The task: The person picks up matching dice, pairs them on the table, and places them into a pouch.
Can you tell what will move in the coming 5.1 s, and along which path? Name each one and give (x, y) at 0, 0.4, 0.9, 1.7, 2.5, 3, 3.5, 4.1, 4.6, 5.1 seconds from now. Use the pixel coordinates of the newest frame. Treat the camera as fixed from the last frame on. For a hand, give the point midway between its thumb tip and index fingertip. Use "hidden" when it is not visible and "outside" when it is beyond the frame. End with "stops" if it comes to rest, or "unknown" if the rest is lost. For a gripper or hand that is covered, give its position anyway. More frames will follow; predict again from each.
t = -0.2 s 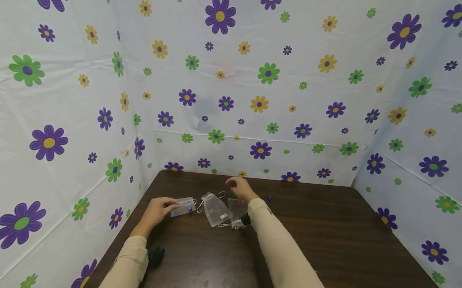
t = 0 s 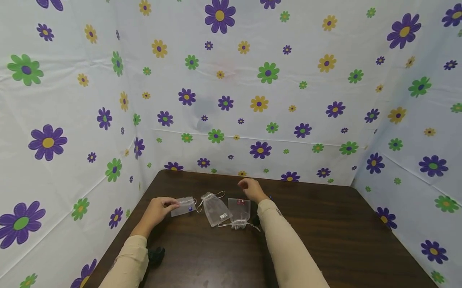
small purple die: hidden hidden hidden hidden (259, 186) (252, 182) (246, 179) (235, 179) (227, 179) (216, 182)
right hand: (241, 189) (261, 192) (268, 197) (267, 194) (260, 188) (252, 185) (245, 182) (234, 181) (225, 182) (215, 186)

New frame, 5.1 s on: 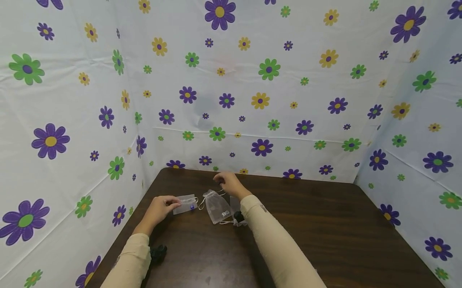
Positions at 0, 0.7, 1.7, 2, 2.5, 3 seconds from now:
sheer white drawstring pouch: (185, 204) (186, 204) (183, 201) (181, 198) stops
left hand: (178, 206) (179, 206) (177, 201) (174, 196) (172, 187) (167, 183)
right hand: (216, 183) (197, 188) (186, 197) (188, 192) (190, 185) (195, 184)

